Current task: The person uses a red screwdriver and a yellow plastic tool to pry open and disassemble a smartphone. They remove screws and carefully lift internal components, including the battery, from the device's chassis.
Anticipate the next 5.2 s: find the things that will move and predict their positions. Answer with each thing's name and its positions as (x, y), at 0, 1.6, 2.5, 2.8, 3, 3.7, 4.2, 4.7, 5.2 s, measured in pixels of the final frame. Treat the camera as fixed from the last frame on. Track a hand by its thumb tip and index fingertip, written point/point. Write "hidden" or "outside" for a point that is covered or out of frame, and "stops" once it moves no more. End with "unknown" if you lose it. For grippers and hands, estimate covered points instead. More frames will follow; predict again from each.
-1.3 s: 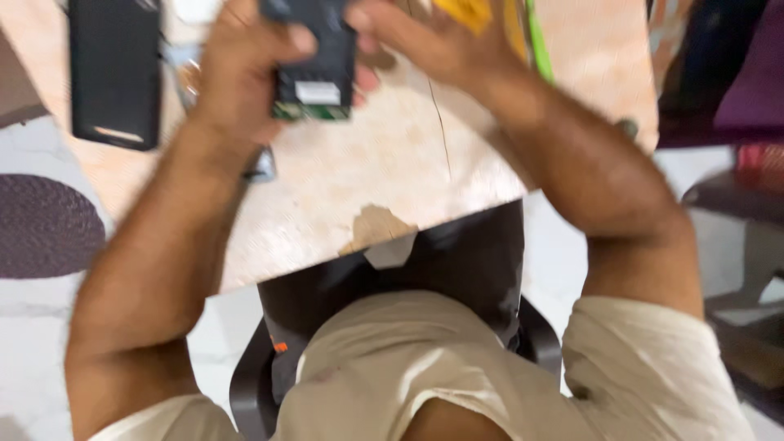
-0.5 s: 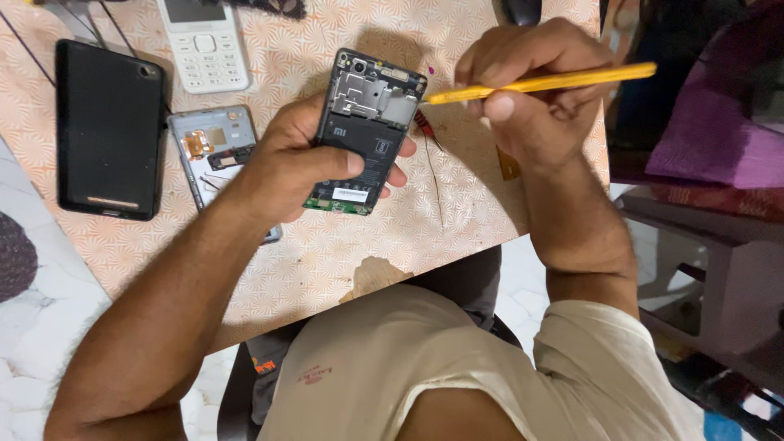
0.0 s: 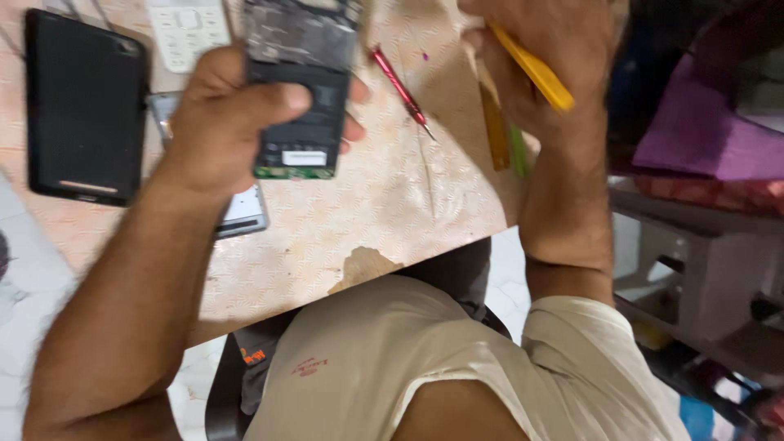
opened smartphone with exposed battery: (301, 76) (313, 84) (329, 98) (323, 100) (323, 98) (323, 100) (326, 102) (324, 101) (309, 89)
yellow utility knife: (529, 65) hidden hidden hidden (421, 81) stops
red precision screwdriver: (399, 89) (399, 89) (459, 40) (434, 59) (421, 74) (450, 52) (441, 75) (433, 81) (416, 97)
left hand: (301, 99)/(332, 76) (313, 68)/(337, 37) (326, 100)/(352, 65) (325, 98)/(349, 65) (323, 97)/(349, 62) (323, 109)/(351, 74) (325, 111)/(355, 78) (324, 110)/(354, 75) (264, 39)/(333, 36)
right hand: (468, 42)/(480, 20) (428, 44)/(433, 48) (449, 55)/(470, 16) (422, 73)/(483, 14) (413, 85)/(465, 34) (439, 64)/(515, 17) (436, 87)/(500, 36) (424, 92)/(482, 50) (403, 110)/(402, 71)

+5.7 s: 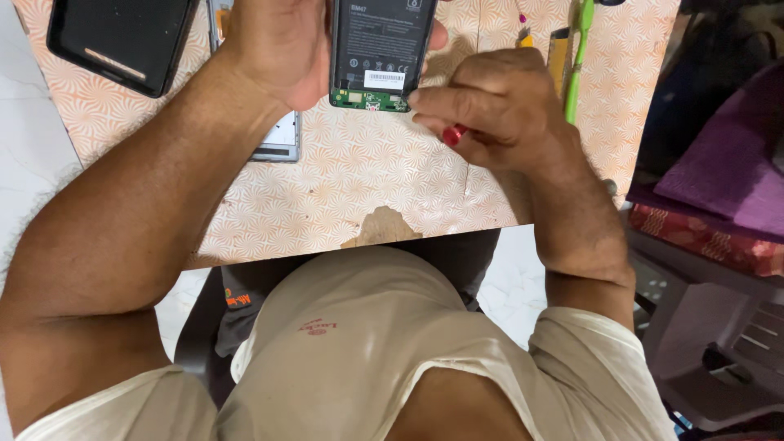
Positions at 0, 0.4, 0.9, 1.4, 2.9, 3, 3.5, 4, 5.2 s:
opened smartphone with exposed battery: (381, 31) (374, 33) (383, 24) (403, 19) (406, 39) (408, 42) (412, 45) (416, 59) (418, 77)
red precision screwdriver: (454, 134) (452, 146) (463, 137) (537, 133) (589, 93) (580, 76) (568, 58) (577, 15) (569, 2)
left hand: outside/(402, 1) outside/(398, 0) outside outside outside outside/(450, 5) (386, 6)/(451, 16) (389, 74)/(452, 43) (418, 83)/(454, 65)
right hand: (423, 121)/(419, 97) (420, 125)/(404, 111) (411, 124)/(418, 70) (493, 104)/(494, 59) (640, 107)/(583, 40) (606, 97)/(567, 44) (510, 54)/(557, 25) (501, 43)/outside (503, 18)/outside

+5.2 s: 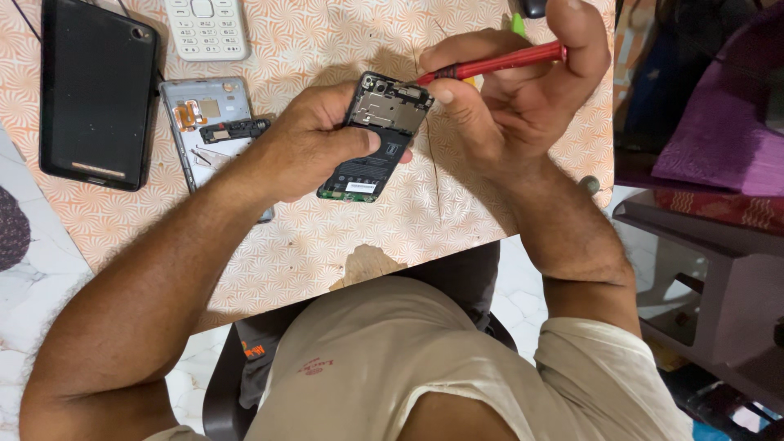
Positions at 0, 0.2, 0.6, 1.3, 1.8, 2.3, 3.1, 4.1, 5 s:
opened smartphone with exposed battery: (375, 136) (376, 136) (374, 136) (377, 124) (380, 123) (382, 125) (379, 125) (361, 123) (381, 145)
red precision screwdriver: (490, 65) (492, 63) (480, 62) (510, 53) (515, 58) (517, 65) (482, 73) (445, 86) (428, 93)
left hand: (377, 141)/(407, 119) (375, 142)/(406, 120) (373, 143)/(404, 121) (348, 136)/(387, 105) (343, 137)/(385, 101) (343, 136)/(387, 103) (345, 129)/(386, 95) (340, 108)/(373, 82) (369, 109)/(378, 110)
right hand: (437, 79)/(565, 3) (439, 78)/(568, 5) (431, 76)/(538, 4) (455, 69)/outside (457, 70)/(573, 9) (458, 78)/(573, 14) (437, 86)/(516, 25) (436, 97)/(477, 72) (438, 78)/(447, 78)

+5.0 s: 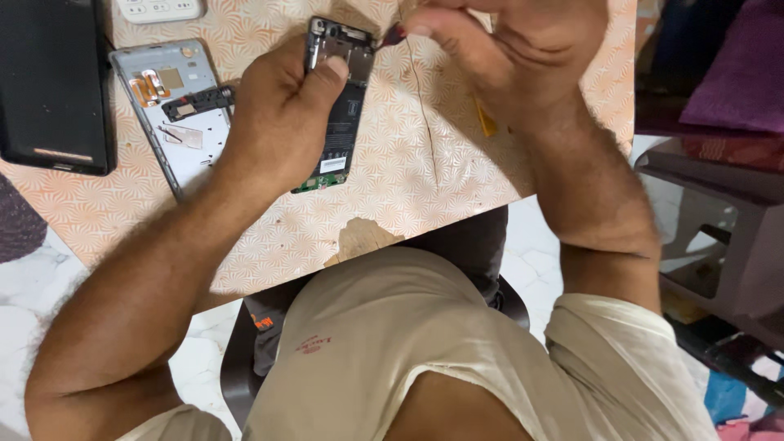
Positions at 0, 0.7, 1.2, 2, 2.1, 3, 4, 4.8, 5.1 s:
opened smartphone with exposed battery: (339, 108) (344, 126) (340, 133) stops
red precision screwdriver: (394, 34) (399, 54) (376, 62) (377, 59) (375, 62) (377, 64) (374, 61) (380, 56) (379, 53)
left hand: (339, 61)/(351, 60) (344, 99)/(331, 37) (340, 100)/(322, 56) (294, 66)/(308, 60) (293, 66)/(309, 59) (297, 65)/(314, 69) stops
right hand: (405, 14)/(417, 13) (389, 72)/(425, 31) (372, 67)/(377, 43) (391, 79)/(392, 47) (388, 72)/(390, 52) (394, 54)/(391, 50) (383, 56)/(376, 38) (380, 47)/(369, 22) (378, 57)/(374, 23)

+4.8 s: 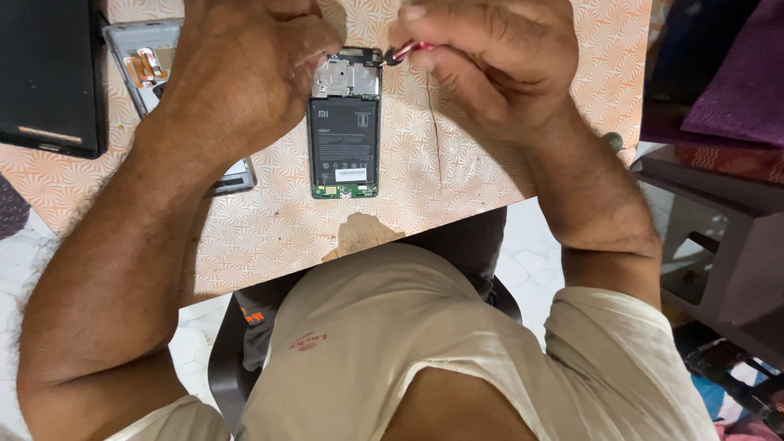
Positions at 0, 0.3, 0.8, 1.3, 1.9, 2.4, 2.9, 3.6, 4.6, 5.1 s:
red precision screwdriver: (405, 50) (403, 48) (419, 34) (428, 21) (454, 18) (448, 10) (411, 61) (408, 81) (371, 109) (365, 105)
left hand: (307, 49)/(323, 54) (308, 51)/(324, 56) (308, 53)/(324, 55) (354, 103)/(345, 73) (241, 103)/(239, 105) (153, 120)/(147, 109) (253, 100)/(255, 57) (315, 132)/(321, 76) (316, 134)/(324, 70) (316, 135)/(321, 66)
right hand: (405, 41)/(399, 15) (401, 51)/(402, 16) (425, 28)/(422, 13) (468, 1)/outside (508, 3)/outside outside (457, 26)/(480, 1) (412, 93)/(447, 45) (383, 139)/(391, 96) (367, 117)/(380, 87)

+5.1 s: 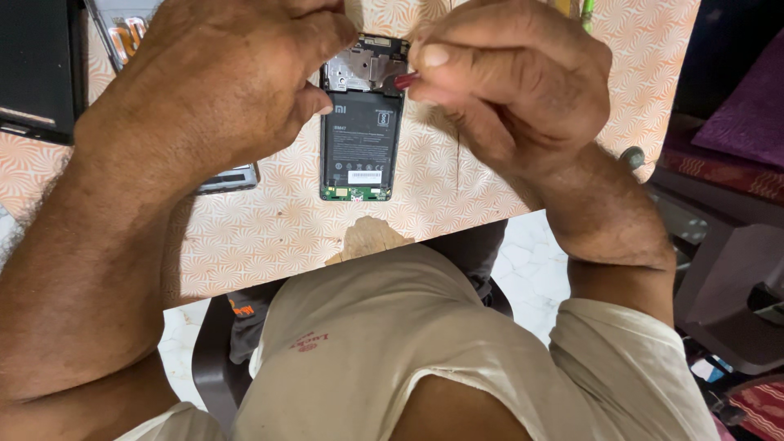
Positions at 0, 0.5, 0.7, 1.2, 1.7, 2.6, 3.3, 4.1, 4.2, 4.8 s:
red precision screwdriver: (404, 81) (406, 89) (406, 91) (404, 95) (402, 80) (393, 92) (391, 93) (404, 95) hidden hidden
right hand: (403, 96)/(426, 61) (422, 92)/(425, 82) (411, 124)/(429, 86) (408, 143)/(425, 100) (409, 102)/(407, 88) (406, 105)/(406, 72) (402, 93)/(406, 74) (402, 118)/(414, 92) (398, 91)/(406, 73) (411, 101)/(405, 83)

